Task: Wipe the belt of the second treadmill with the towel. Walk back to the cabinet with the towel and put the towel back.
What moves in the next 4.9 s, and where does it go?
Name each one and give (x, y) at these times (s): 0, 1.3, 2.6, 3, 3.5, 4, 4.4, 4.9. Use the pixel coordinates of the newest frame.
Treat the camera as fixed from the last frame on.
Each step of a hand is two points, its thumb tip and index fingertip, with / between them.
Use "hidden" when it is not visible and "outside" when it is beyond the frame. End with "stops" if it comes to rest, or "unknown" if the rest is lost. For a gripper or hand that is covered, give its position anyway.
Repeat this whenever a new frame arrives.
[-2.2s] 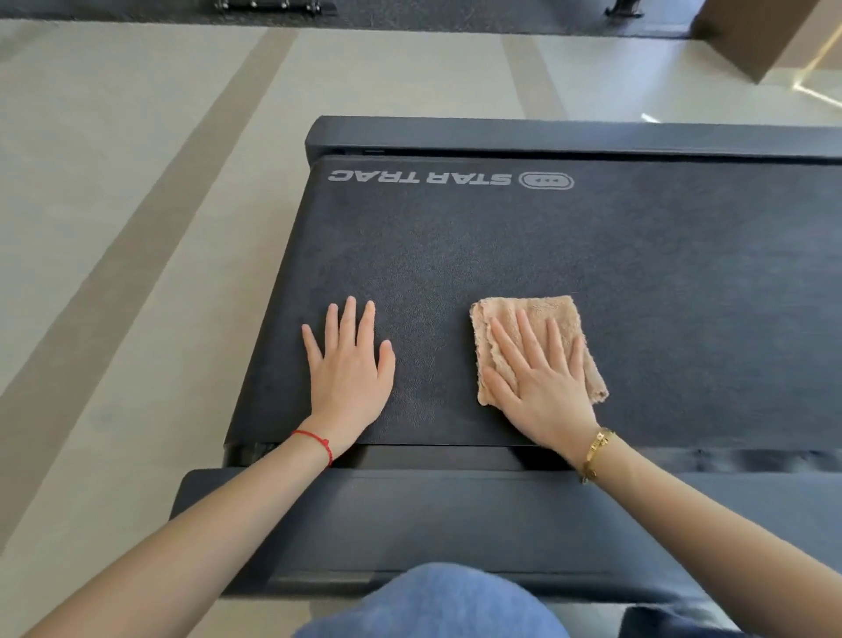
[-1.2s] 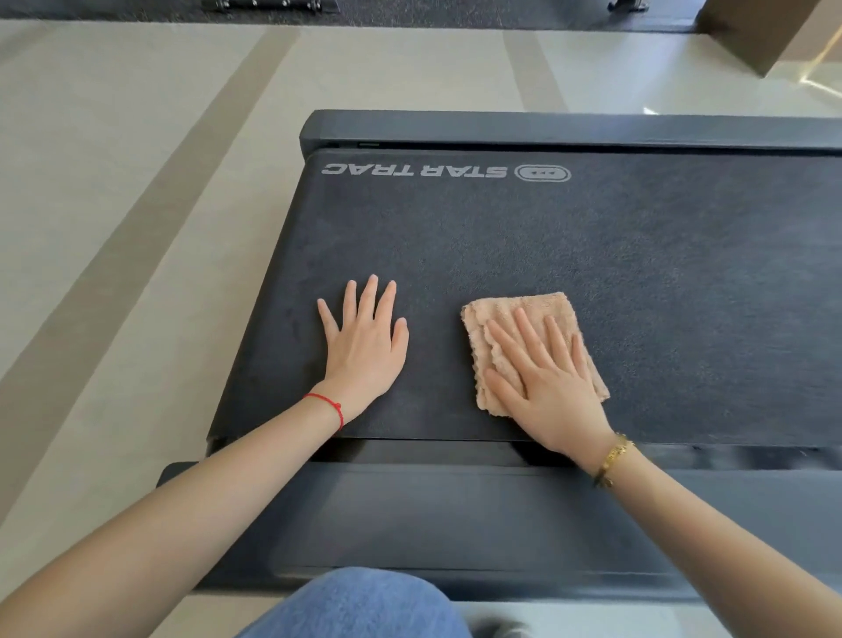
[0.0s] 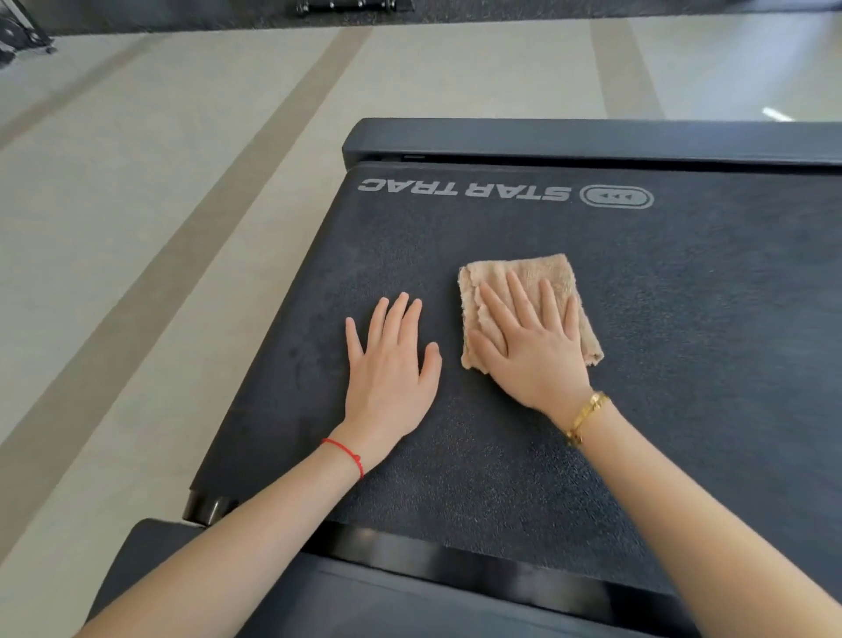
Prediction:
tan folded towel: (525, 312) (522, 411) (337, 272) hidden hidden hidden hidden hidden
left hand: (430, 342)/(414, 300) (411, 406)/(399, 356) (125, 285)/(150, 255) unknown
right hand: (475, 327)/(487, 278) (531, 425)/(568, 395) (340, 275)/(350, 193) unknown

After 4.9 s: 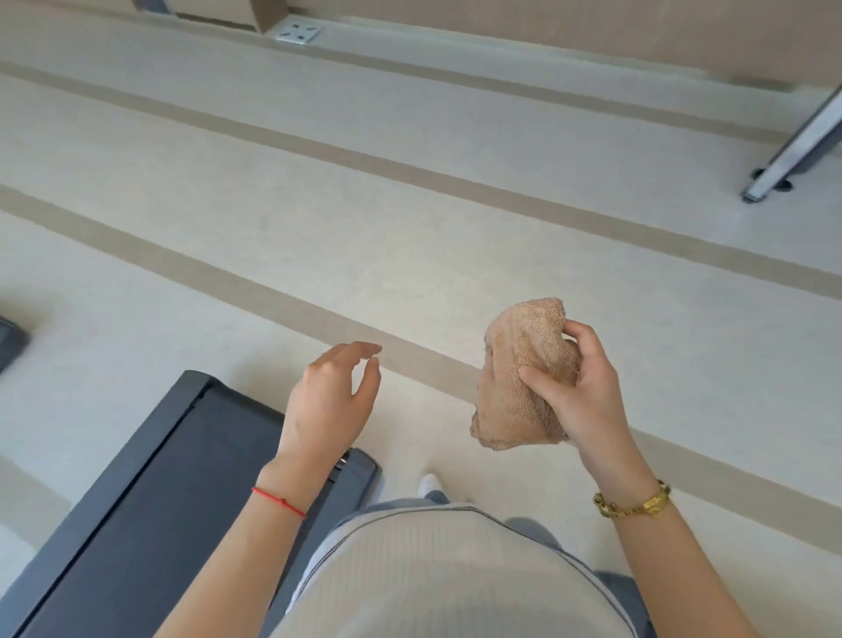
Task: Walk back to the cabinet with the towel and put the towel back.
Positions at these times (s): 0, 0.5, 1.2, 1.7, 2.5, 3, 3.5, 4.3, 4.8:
tan folded towel: (524, 375) (392, 223) (272, 66) (196, 8) outside outside outside outside outside
left hand: (369, 359)/(376, 345) (275, 230)/(281, 224) (186, 95)/(190, 93) (123, 16)/(127, 17) outside outside outside outside outside
right hand: (519, 369)/(544, 323) (387, 221)/(397, 184) (270, 67)/(266, 36) (194, 8)/outside outside outside outside outside outside

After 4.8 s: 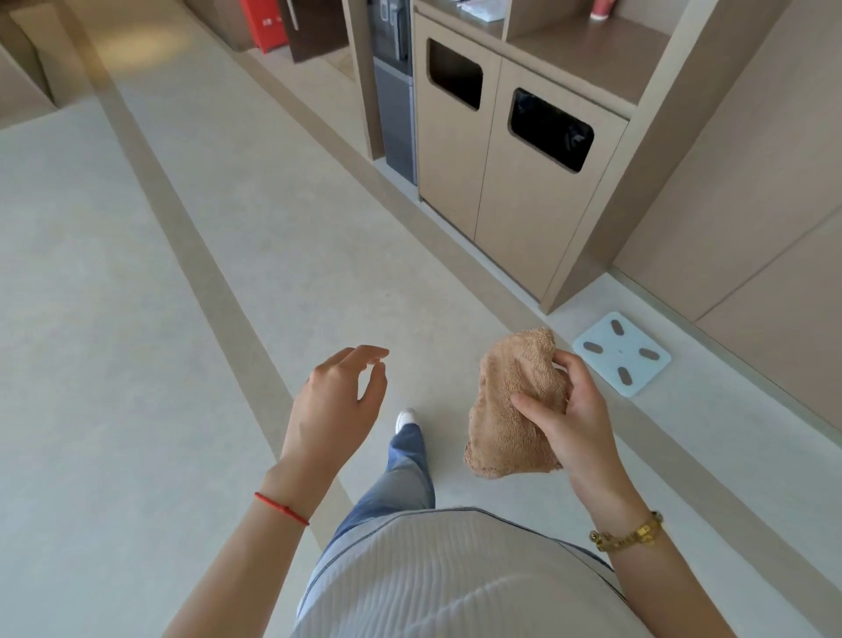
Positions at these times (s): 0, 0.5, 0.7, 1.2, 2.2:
tan folded towel: (517, 405) (486, 188) (500, 157) (568, 60) (596, 50)
left hand: (376, 366)/(385, 354) (396, 154)/(405, 152) (421, 123)/(429, 121) (506, 31)/(512, 31) (545, 46)/(555, 42)
right hand: (509, 394)/(534, 353) (485, 184)/(507, 153) (500, 154)/(522, 126) (568, 58)/(589, 34) (599, 43)/(622, 40)

